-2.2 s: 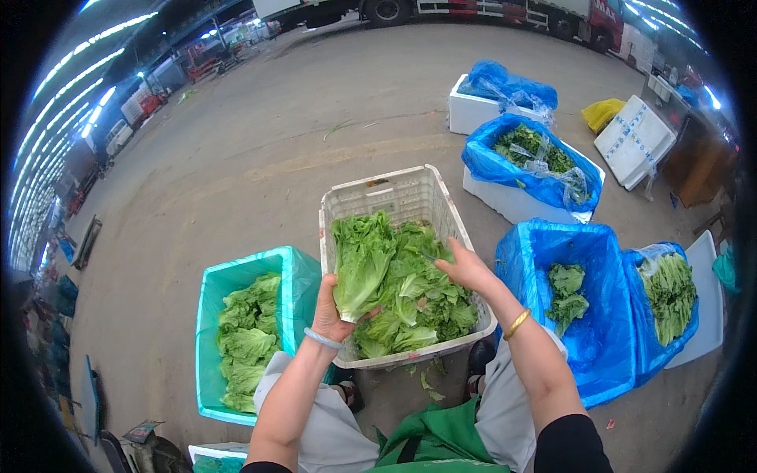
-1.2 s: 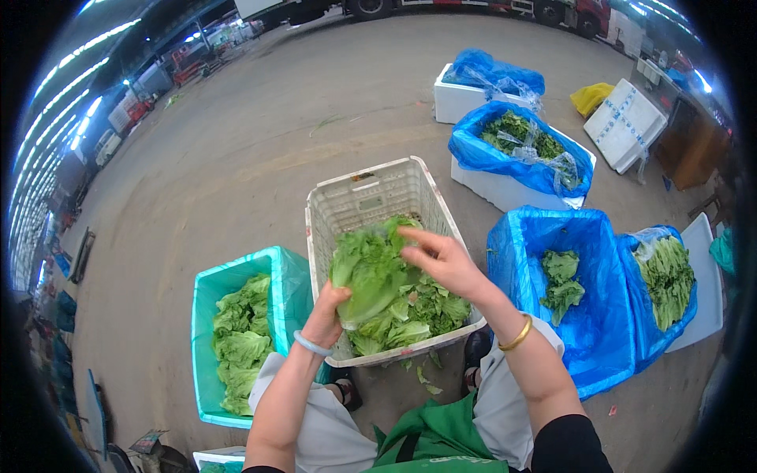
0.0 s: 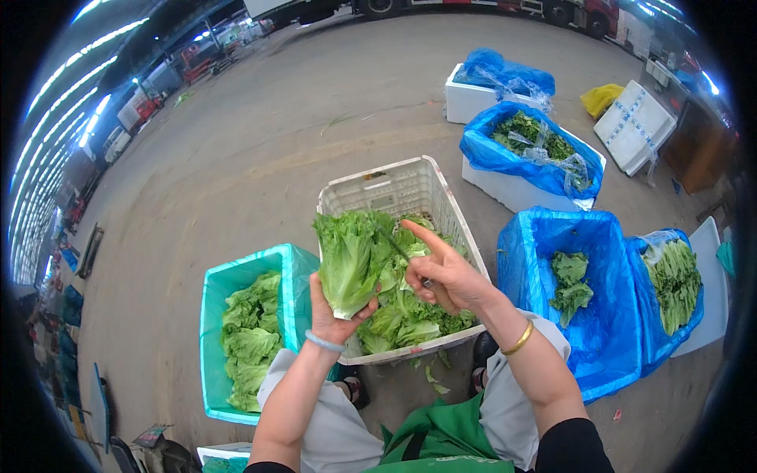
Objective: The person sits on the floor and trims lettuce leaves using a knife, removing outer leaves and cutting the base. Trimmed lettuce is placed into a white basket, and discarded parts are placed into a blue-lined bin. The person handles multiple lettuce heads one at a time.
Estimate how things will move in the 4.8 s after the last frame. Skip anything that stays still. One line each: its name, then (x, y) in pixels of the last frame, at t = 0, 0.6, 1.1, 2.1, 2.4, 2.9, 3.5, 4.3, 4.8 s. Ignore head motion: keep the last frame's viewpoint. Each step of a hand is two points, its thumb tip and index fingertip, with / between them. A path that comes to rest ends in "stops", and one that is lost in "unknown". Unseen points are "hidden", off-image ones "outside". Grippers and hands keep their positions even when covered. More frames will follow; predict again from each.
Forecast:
wooden-handled knife: (402, 254) (431, 246) (438, 249) (401, 246) (390, 245) (423, 232) (460, 217) (432, 307) (430, 311)
green lettuce head: (352, 260) (384, 248) (395, 270) (381, 268) (377, 271) (373, 275) (381, 270) (402, 265) (407, 268)
left hand: (307, 269)/(358, 261) (382, 294)/(352, 251) (387, 295)/(383, 268) (389, 302)/(352, 256) (390, 301)/(353, 253) (362, 275)/(362, 263) (388, 289)/(358, 268) (379, 279)/(371, 264) (373, 276)/(369, 269)
right hand: (412, 262)/(404, 229) (413, 262)/(413, 243) (416, 258)/(421, 247) (407, 275)/(405, 248) (412, 266)/(410, 244) (433, 249)/(440, 236) (447, 225)/(450, 208) (431, 252)/(416, 265) (438, 248)/(420, 262)

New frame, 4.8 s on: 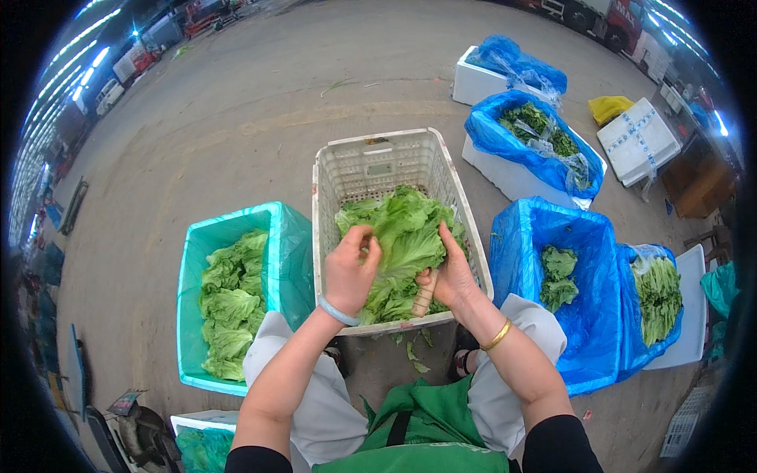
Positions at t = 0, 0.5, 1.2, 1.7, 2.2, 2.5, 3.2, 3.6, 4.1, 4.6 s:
wooden-handled knife: (428, 286) (442, 267) (433, 273) (456, 273) (472, 196) (465, 218) (449, 264) (443, 266) (429, 270) (565, 264)
green lettuce head: (409, 239) (428, 225) (437, 223) (398, 231) (392, 235) (391, 244) (393, 220) (219, 269) (248, 266) hidden
left hand: (373, 243)/(369, 236) (372, 236)/(364, 213) (333, 221)/(333, 217) (402, 264)/(376, 217) (386, 270)/(364, 222) (364, 261)/(372, 237) (372, 244)/(372, 211) (214, 259)/(212, 261) (238, 267)/(234, 261) (228, 263)/(221, 255)
right hand: (443, 221)/(422, 234) (464, 216)/(442, 223) (467, 222)/(440, 225) (458, 213)/(444, 206) (466, 214)/(472, 185) (444, 232)/(450, 215) (454, 227)/(425, 237) (435, 239)/(422, 247) (415, 256)/(410, 263) (560, 247)/(545, 241)

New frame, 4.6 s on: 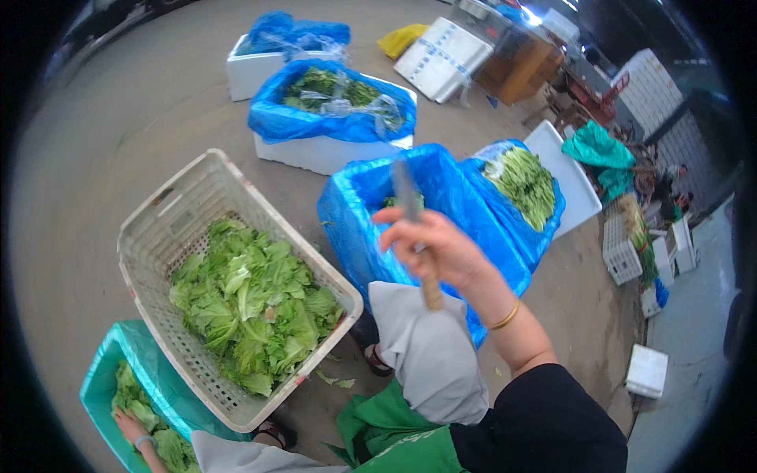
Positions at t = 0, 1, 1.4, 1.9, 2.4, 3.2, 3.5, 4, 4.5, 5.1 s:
wooden-handled knife: (418, 236) (412, 277) (468, 250) (333, 230) (255, 301) (266, 275) (253, 293) (235, 321) (249, 277) (260, 290)
green lettuce head: hidden (428, 231) (445, 239) (238, 247) (190, 332) (227, 320) (227, 334) (225, 336) (210, 349) (230, 324)
left hand: (127, 410)/(117, 406) (241, 366)/(235, 340) (283, 362)/(276, 329) (222, 311)/(233, 295) (166, 311)/(185, 288) (181, 352)/(160, 289) (262, 356)/(217, 293) (249, 357)/(205, 316) (232, 367)/(193, 323) (215, 349)/(203, 332)
right hand: (402, 224)/(378, 222) (420, 247)/(422, 251) (454, 246)/(459, 245) (309, 208)/(315, 219) (244, 327)/(258, 320) (249, 321)/(238, 283) (251, 348)/(225, 294) (263, 318)/(229, 284) (245, 320)/(243, 307) (254, 333)/(236, 293)

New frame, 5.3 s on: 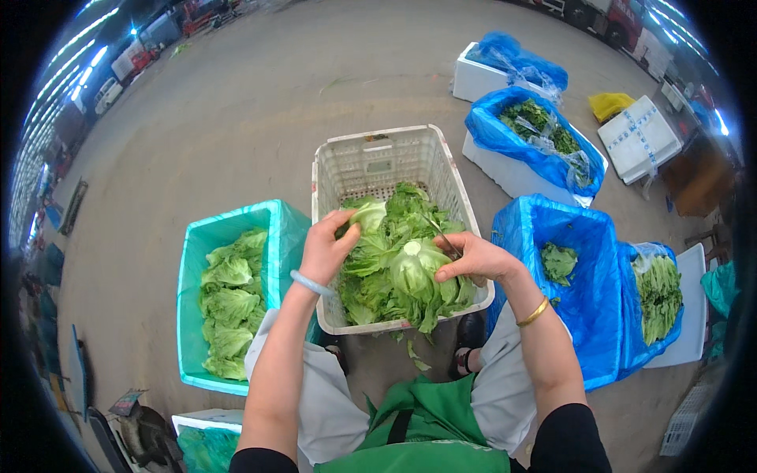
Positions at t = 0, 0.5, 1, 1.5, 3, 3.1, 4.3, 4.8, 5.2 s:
wooden-handled knife: (446, 240) (456, 271) (429, 219) (453, 280) (444, 240) (442, 240) (443, 189) (438, 244) (438, 237)
green lettuce head: (421, 274) (386, 238) (385, 234) (375, 214) (359, 207) (357, 207) (385, 231) (401, 236) (397, 236)
left hand: (359, 230)/(356, 214) (382, 231)/(383, 218) (383, 238)/(380, 211) (382, 254)/(383, 219) (340, 212)/(362, 203) (339, 212)/(360, 202) (380, 253)/(364, 222) (406, 267)/(375, 217) (366, 233)/(395, 234)
right hand: (433, 276)/(424, 250) (423, 227)/(421, 228) (409, 240)/(414, 237) (431, 215)/(416, 248) (410, 244)/(414, 244) (410, 245)/(414, 244) (454, 206)/(457, 181) (417, 237)/(421, 228) (420, 237)/(437, 212)

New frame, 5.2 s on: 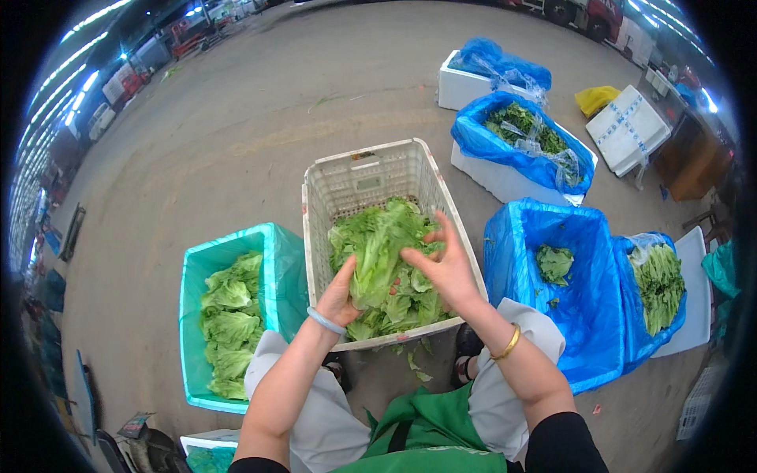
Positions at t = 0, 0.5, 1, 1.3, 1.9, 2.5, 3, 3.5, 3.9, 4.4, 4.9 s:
wooden-handled knife: (419, 252) (418, 243) (433, 235) (441, 231) (413, 238) (433, 224) (397, 243) (417, 239) (394, 242) (411, 240) (432, 232)
green lettuce head: (381, 254) (379, 254) (374, 255) (383, 255) (376, 256) (361, 254) (367, 248) (366, 251) (364, 250) (373, 248) (374, 254)
left hand: (349, 253)/(379, 252) (349, 255)/(370, 254) (352, 260)/(367, 259) (358, 260)/(370, 260) (361, 255)/(355, 251) (358, 258)/(348, 254) (382, 269)/(360, 255) (375, 269)/(357, 257) (382, 275)/(361, 260) (380, 277)/(347, 253) (385, 285)/(359, 258)
right hand: (401, 254)/(417, 227) (396, 266)/(410, 251) (429, 229)/(446, 212) (406, 243)/(415, 219) (382, 268)/(389, 250) (422, 247)/(442, 221) (391, 258)/(402, 245) (391, 256)/(399, 227) (392, 255)/(402, 238) (387, 264)/(393, 233) (426, 247)/(437, 224)

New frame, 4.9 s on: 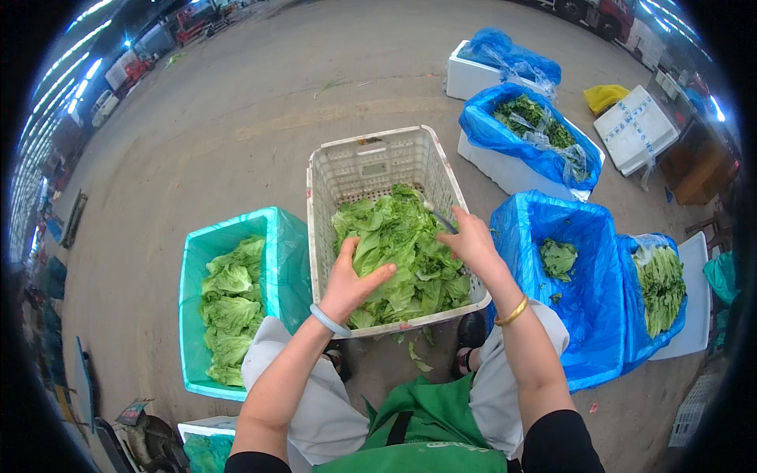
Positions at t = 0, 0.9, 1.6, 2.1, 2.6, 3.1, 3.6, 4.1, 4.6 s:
wooden-handled knife: (442, 220) hidden hidden hidden (430, 246) (439, 224) (441, 218) (442, 212) (389, 233)
green lettuce head: (383, 239) (388, 240) (392, 242) (402, 257) (391, 237) (396, 237) (393, 229) (381, 229) (366, 240)
left hand: (394, 271)/(368, 242) (390, 273)/(364, 242) (391, 279)/(368, 248) (396, 294)/(382, 254) (386, 279)/(373, 241) (385, 258)/(384, 236) (385, 268)/(354, 220) (374, 264)/(345, 222) (378, 262)/(345, 222)
right hand: (436, 234)/(449, 212) (437, 229)/(448, 207) (445, 214)/(453, 202) (443, 208)/(447, 203) (412, 229)/(409, 227) (420, 227)/(422, 210) (441, 236)/(434, 199) (440, 220)/(451, 187) (399, 252)/(393, 221)

